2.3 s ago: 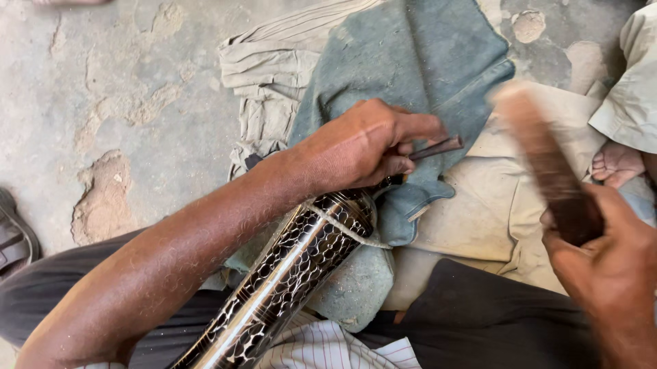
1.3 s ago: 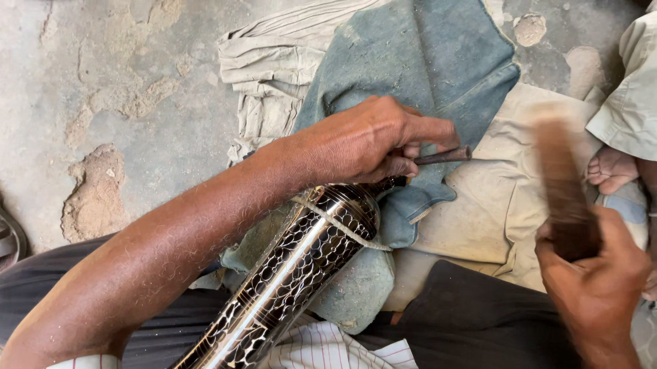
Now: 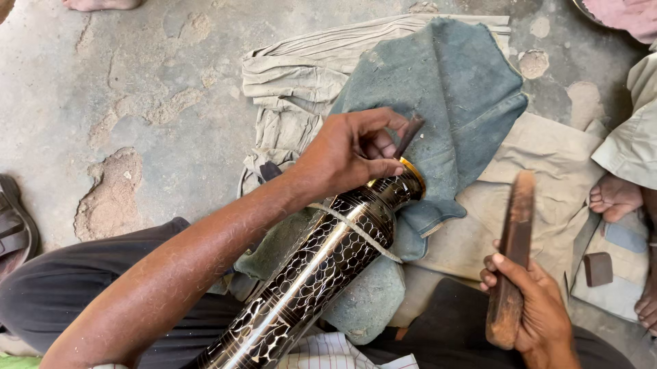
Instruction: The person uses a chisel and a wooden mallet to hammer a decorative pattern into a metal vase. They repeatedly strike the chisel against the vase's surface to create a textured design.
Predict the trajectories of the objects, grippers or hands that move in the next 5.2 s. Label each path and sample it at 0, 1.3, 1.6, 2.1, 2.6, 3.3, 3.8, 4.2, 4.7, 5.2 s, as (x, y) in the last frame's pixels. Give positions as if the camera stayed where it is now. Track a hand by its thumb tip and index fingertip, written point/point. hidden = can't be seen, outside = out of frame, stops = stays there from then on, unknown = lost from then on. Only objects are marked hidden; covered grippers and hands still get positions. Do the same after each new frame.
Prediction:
metal chisel: (408, 138) (424, 140) (425, 139) (423, 139) (420, 139) (423, 138) (414, 130) (412, 125) (416, 129) (420, 130)
wooden mallet stick: (512, 258) (566, 88) (592, 107) (494, 105) (489, 131) (616, 201) (631, 136) (562, 92) (508, 120) (614, 91)
left hand: (400, 170)/(410, 141) (416, 173)/(428, 127) (414, 172)/(425, 131) (411, 171)/(423, 124) (409, 171)/(421, 127) (412, 167)/(423, 127) (407, 163)/(414, 133) (407, 160)/(412, 116) (409, 165)/(417, 124) (411, 164)/(423, 120)
right hand: (500, 257)/(494, 244) (541, 154)/(556, 115) (537, 171)/(531, 135) (531, 172)/(526, 130) (546, 195)/(531, 167) (579, 185)/(602, 153) (578, 203)/(587, 231) (585, 172)/(589, 144) (568, 170)/(547, 138) (550, 153)/(562, 123)

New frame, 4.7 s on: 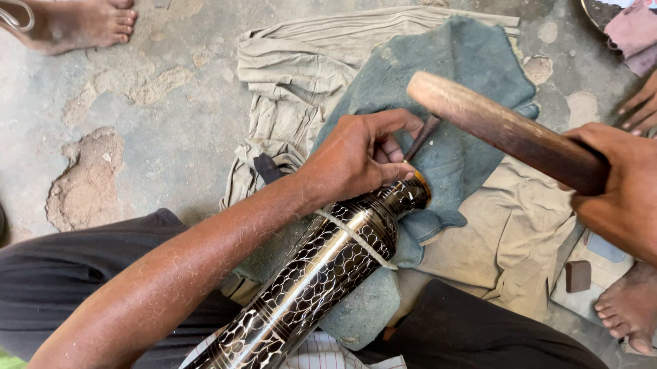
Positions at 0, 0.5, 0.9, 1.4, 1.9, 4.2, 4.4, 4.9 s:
wooden mallet stick: (513, 133) (625, 113) (602, 115) (614, 112) (640, 162) (580, 239) (633, 357) (576, 239)
black patterned metal vase: (313, 272) (313, 272) (313, 272) (313, 272) (313, 272) (313, 272) (313, 272) (328, 284)
left hand: (413, 175)/(423, 132) (414, 174)/(430, 128) (414, 174)/(427, 130) (417, 175)/(431, 130) (416, 176)/(428, 131) (267, 206)/(282, 187) (261, 196)/(279, 184) (368, 212)/(380, 180)
right hand: (570, 189)/(553, 155) (553, 169)/(568, 140) (546, 169)/(567, 138) (571, 180)/(581, 175) (574, 191)/(584, 167) (573, 316)/(614, 290) outside (503, 285)/(519, 264)

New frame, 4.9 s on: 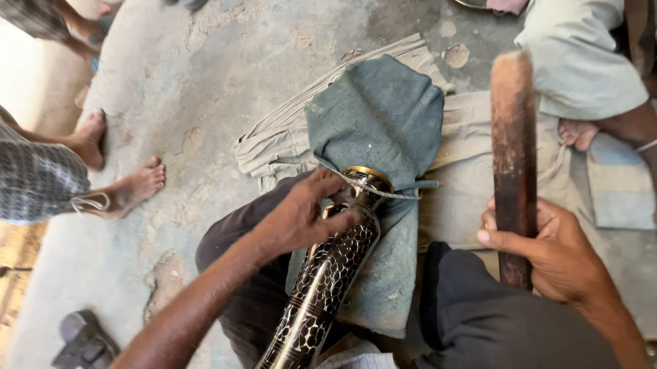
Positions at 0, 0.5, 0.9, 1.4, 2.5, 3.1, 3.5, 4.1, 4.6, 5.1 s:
wooden mallet stick: (514, 169) (409, 156) (420, 158) (397, 188) (499, 159) (467, 142) (452, 162) (504, 129) (518, 155) (517, 153)
black patterned metal vase: (323, 277) (314, 284) (313, 286) (309, 282) (326, 269) stops
thin grey rope: (372, 191) (375, 193) (375, 200) (377, 217) (386, 236) stops
left hand: (348, 223)/(349, 197) (362, 249)/(345, 170) (365, 239)/(341, 180) (361, 222)/(336, 180) (367, 199)/(371, 180) (372, 195)/(367, 169) (373, 193)/(370, 161) (373, 194)/(372, 160) (374, 192)/(373, 161) (375, 190)/(378, 163)
right hand: (485, 232)/(491, 210) (409, 218)/(403, 182) (407, 215)/(401, 185) (419, 243)/(403, 208) (473, 217)/(480, 202) (500, 189)/(493, 178) (493, 182)/(474, 158) (500, 188)/(493, 163) (503, 195)/(492, 176) (502, 203)/(497, 182)

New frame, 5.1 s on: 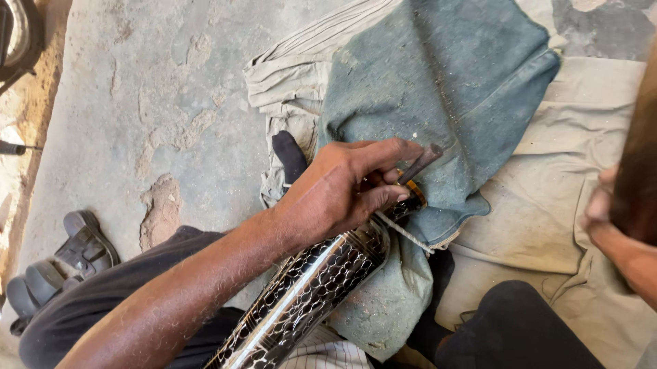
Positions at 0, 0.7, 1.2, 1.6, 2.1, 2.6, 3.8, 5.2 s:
metal chisel: (419, 165) (444, 191) (462, 215) (458, 224) (457, 222) (455, 220) (454, 217) (453, 208)
wooden mallet stick: (639, 164) (578, 200) (585, 236) (548, 238) (523, 252) (571, 259) (576, 269) (556, 244)
left hand: (407, 193)/(423, 153) (425, 209)/(447, 183) (435, 221)/(476, 205) (443, 210)/(472, 208) (445, 206)/(474, 210) (445, 208)/(474, 211) (447, 205)/(466, 208) (431, 198)/(469, 196)
right hand: (578, 225)/(584, 195) (537, 259)/(549, 246) (541, 266)/(566, 261) (506, 264)/(534, 267) (498, 261)/(519, 263) (501, 264)/(520, 263) (509, 264)/(528, 266) (525, 264)/(535, 267)

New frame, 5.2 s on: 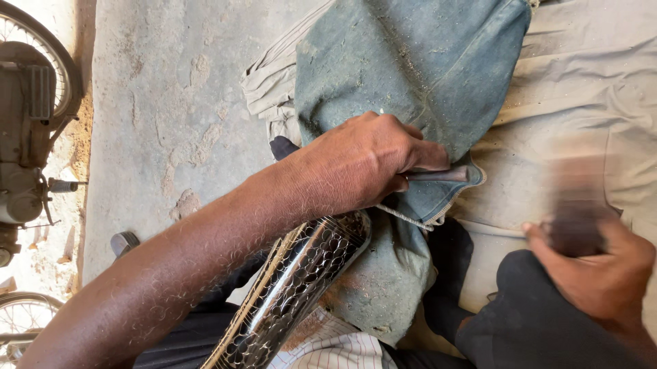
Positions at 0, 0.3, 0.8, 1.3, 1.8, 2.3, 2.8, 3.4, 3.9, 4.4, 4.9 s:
metal chisel: (438, 175) (432, 178) (434, 175) (432, 173) (432, 173) (433, 171) (430, 174) (430, 170) (411, 157) (427, 172) (427, 170)
wooden mallet stick: (577, 203) (614, 242) (537, 199) (534, 198) (620, 185) (622, 198) (541, 189) (630, 225) (611, 190) (583, 178) (597, 179)
left hand: (414, 169)/(453, 160) (409, 189)/(451, 165) (407, 183)/(454, 161) (405, 188)/(443, 162) (408, 186)/(452, 159) (409, 184)/(448, 160) (407, 181)/(445, 160) (407, 182)/(447, 160) (399, 171)/(421, 147) (403, 186)/(439, 158) (402, 183)/(438, 157)
right hand: (544, 230)/(556, 231) (555, 230)/(565, 230) (538, 232)/(557, 231) (541, 231)/(559, 230) (541, 218)/(558, 217) (546, 229)/(564, 226) (551, 223)/(569, 224) (558, 223)/(561, 213) (561, 210)/(585, 194) (562, 226)/(582, 219) (557, 228)/(570, 204)

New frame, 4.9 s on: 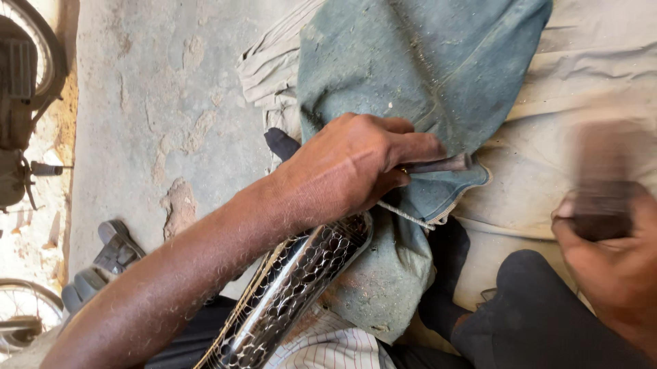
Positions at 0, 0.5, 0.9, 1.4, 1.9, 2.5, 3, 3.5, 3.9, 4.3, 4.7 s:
metal chisel: (436, 165) (404, 151) (355, 111) (426, 162) (452, 208) (445, 214) (447, 198) (438, 170) (424, 152) (407, 155) (412, 164)
wooden mallet stick: (604, 179) (608, 212) (597, 191) (587, 206) (540, 214) (506, 228) (523, 208) (528, 176) (580, 226) (610, 206) (626, 157)
left hand: (409, 177)/(449, 152) (386, 171)/(402, 141) (362, 155)/(363, 133) (403, 179)/(438, 150) (454, 177)/(453, 198) (460, 191)/(467, 205) (443, 175)/(455, 184) (417, 153)/(451, 148) (392, 161)/(440, 131) (394, 179)/(417, 149) (394, 180)/(416, 143)
right hand: (560, 227)/(575, 204) (576, 203)/(616, 184) (553, 211)/(571, 193) (527, 225)/(539, 216) (495, 208)/(515, 210) (488, 196)/(518, 197) (511, 210)/(532, 211) (523, 203)/(544, 202) (582, 191)/(600, 190) (547, 225)/(566, 216) (595, 222)/(590, 212)

